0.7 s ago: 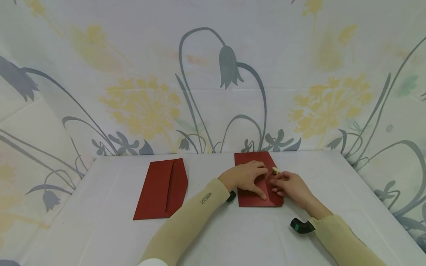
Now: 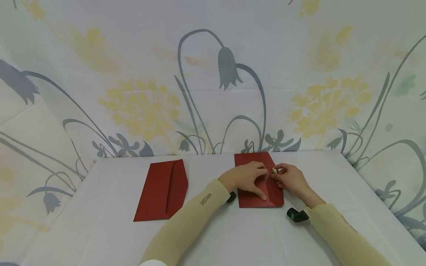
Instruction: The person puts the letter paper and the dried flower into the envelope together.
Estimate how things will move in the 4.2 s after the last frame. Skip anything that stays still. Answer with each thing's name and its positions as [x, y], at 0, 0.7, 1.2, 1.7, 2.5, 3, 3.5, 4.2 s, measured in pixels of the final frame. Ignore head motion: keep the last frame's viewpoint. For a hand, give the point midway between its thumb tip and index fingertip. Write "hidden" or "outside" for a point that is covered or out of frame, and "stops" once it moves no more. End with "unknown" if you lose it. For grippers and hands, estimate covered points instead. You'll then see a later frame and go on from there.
right hand: [273, 172] [273, 169] [269, 168] stops

